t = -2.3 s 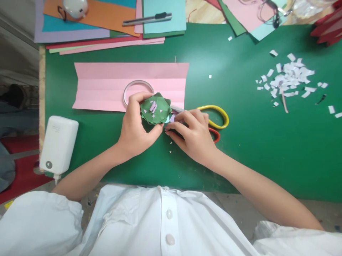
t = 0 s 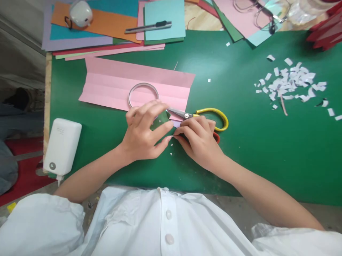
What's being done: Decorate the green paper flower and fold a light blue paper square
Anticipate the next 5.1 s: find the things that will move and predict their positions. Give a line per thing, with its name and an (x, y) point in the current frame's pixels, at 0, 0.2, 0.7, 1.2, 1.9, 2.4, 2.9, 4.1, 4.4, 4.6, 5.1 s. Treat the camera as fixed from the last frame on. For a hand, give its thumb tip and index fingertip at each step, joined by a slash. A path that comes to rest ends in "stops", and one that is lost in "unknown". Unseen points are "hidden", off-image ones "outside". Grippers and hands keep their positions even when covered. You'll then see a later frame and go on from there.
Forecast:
red and yellow scissors: (197, 114) (197, 114) (195, 118) (205, 114) (194, 136) (190, 139) (192, 141) (201, 128) (195, 132) stops
small white-backed paper strip: (173, 136) (172, 134) (170, 126) (163, 122) (171, 131) (171, 135) (170, 137) (174, 150) (175, 152) stops
left hand: (168, 133)/(172, 126) (172, 135)/(171, 137) (168, 124)/(166, 128) (163, 119)/(160, 126) (170, 131)/(169, 134) (173, 135)/(168, 135) (173, 136)/(168, 138) (180, 152)/(175, 155) (175, 138)/(172, 125) (170, 133)/(174, 127) (166, 132)/(172, 137)
right hand: (177, 133)/(177, 134) (177, 135)/(178, 136) (196, 127)/(199, 114) (208, 124)/(212, 114) (178, 146)/(197, 128) (176, 149)/(191, 137) (177, 149)/(194, 142) (189, 128)/(213, 130) (187, 131)/(208, 134) (186, 132)/(209, 136) (189, 133)/(202, 133)

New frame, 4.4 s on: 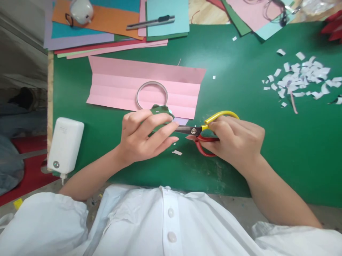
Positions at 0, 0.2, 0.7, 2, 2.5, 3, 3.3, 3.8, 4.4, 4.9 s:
red and yellow scissors: (199, 132) (198, 132) (197, 132) (202, 112) stops
left hand: (178, 137)/(175, 124) (173, 132)/(177, 126) (168, 131)/(175, 136) (178, 149)/(182, 154) (181, 148)/(180, 151) (179, 148)/(182, 150) (179, 149)/(182, 152) (180, 152)/(183, 157) (182, 155)/(183, 160) (182, 154)/(182, 159)
right hand: (190, 130)/(213, 133) (189, 131)/(213, 135) (192, 132)/(206, 132) (200, 124)/(208, 109) (183, 149)/(186, 152) (184, 147)/(185, 150) (187, 148)/(187, 154) (187, 150)/(189, 156) (187, 150)/(191, 157) (189, 151)/(188, 157)

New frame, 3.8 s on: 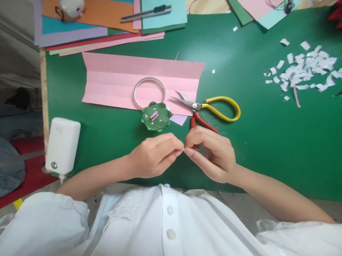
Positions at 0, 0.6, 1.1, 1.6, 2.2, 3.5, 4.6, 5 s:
green paper flower: (157, 117) (157, 117) (157, 117) (157, 117) (157, 117) (157, 117) (157, 117) (171, 124)
tiny purple paper piece: (184, 150) (184, 153) hidden hidden (182, 154) (181, 149) (151, 108) (162, 122)
left hand: (178, 150)/(182, 155) (180, 153)/(181, 158) (181, 153)/(181, 157) (181, 153)/(179, 158) (183, 154)/(180, 159) (178, 149)/(177, 154) (149, 109)/(149, 114) (160, 121)/(160, 125)
right hand: (186, 148)/(187, 154) (186, 148)/(189, 155) (188, 149)/(186, 155) (187, 151)/(185, 157) (186, 150)/(188, 157) (196, 140)/(195, 148) (218, 102)/(220, 91) (173, 132)/(170, 111)

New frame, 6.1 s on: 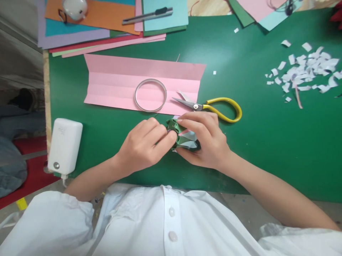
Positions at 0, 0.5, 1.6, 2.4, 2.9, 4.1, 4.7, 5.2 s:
green paper flower: (182, 136) (187, 134) (184, 131) (183, 128) (157, 100) (154, 98) stops
red and yellow scissors: (203, 108) (203, 108) (203, 108) (203, 108) (203, 109) (207, 107) (214, 104) (209, 124)
small white-backed paper strip: (178, 152) (178, 152) (178, 152) (178, 152) (178, 152) (178, 154) (177, 147) (176, 140)
left hand: (168, 133)/(172, 138) (170, 140)/(184, 136) (175, 143)/(179, 118) (179, 142)/(177, 116) (158, 115)/(150, 93) (175, 147)/(175, 150) (176, 149)/(174, 153) (176, 136)/(174, 138)
right hand: (177, 142)/(175, 122) (178, 143)/(182, 123) (181, 143)/(186, 118) (180, 139)/(189, 128) (202, 121)/(203, 103) (209, 120)/(214, 100) (206, 117)/(226, 95) (189, 135)/(213, 117)

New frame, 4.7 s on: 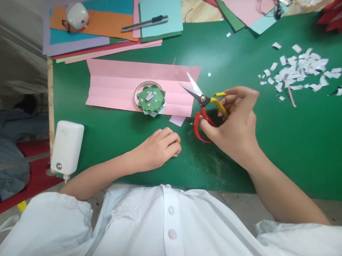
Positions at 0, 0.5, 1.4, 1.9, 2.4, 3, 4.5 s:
red and yellow scissors: (208, 104) (203, 123) (194, 132) (194, 132) (195, 133) (197, 131) (193, 136)
small white-backed paper strip: (175, 146) (173, 139) (171, 136) (172, 136) (172, 137) (171, 136) hidden
left hand: (175, 148)/(172, 152) (173, 135)/(171, 137) (178, 134)/(171, 132) (178, 135)/(170, 134) (178, 134)/(170, 135) (174, 137)/(172, 137) (169, 135)/(168, 138)
right hand: (202, 117)/(220, 96) (186, 134)/(208, 116) (187, 135)/(195, 126) (191, 131)/(198, 128) (190, 132)/(199, 130) (192, 129)/(209, 132) (195, 131)/(207, 133)

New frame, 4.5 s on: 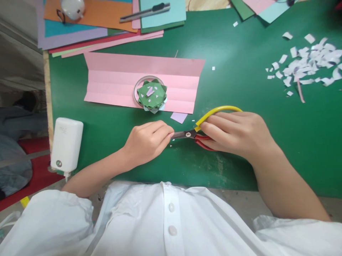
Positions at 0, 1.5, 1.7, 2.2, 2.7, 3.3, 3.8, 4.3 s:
red and yellow scissors: (196, 134) (198, 128) (198, 127) (199, 126) (199, 127) (197, 124) (202, 121) (210, 107)
left hand: (170, 133)/(170, 135) (171, 128)/(172, 129) (170, 129)/(173, 130) (169, 129)/(175, 132) (172, 132)/(174, 138) (171, 132)/(171, 140) (172, 136)/(172, 143) (176, 138)/(174, 138)
right hand: (198, 128)/(210, 131) (201, 122)/(214, 127) (202, 122)/(213, 125) (205, 122)/(211, 123) (198, 128)/(206, 121) (193, 129)/(203, 119) (196, 126)/(206, 112) (209, 117)/(216, 101)

